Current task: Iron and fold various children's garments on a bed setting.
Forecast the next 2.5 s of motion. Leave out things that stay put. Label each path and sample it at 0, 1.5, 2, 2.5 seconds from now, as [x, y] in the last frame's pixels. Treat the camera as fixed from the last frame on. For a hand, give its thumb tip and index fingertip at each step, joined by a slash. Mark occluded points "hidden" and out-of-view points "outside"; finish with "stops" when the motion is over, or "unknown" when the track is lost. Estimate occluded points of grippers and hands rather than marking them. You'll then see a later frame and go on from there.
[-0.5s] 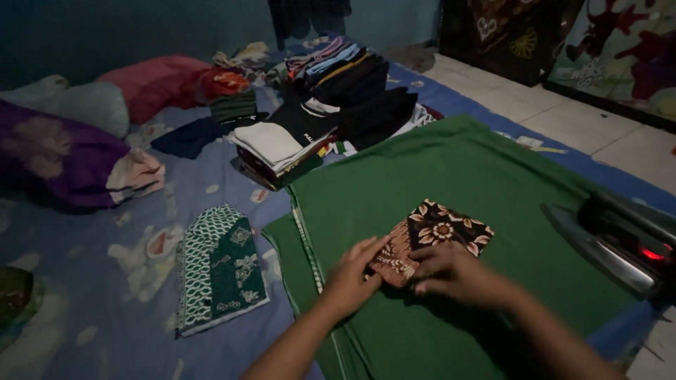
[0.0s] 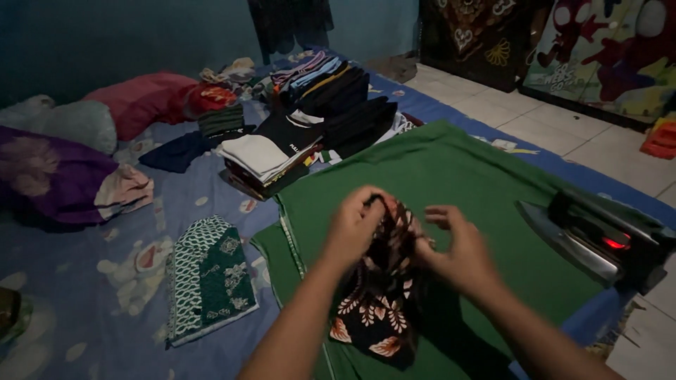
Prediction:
brown and black floral batik garment: [380, 283] [377, 222] [402, 164] [362, 196]
left hand: [385, 204]/[388, 203] [287, 138]/[309, 134] [323, 88]/[343, 79] [296, 204]/[303, 209]
right hand: [413, 246]/[425, 213] [501, 227]/[508, 227] [539, 131]/[527, 115] [473, 270]/[451, 250]

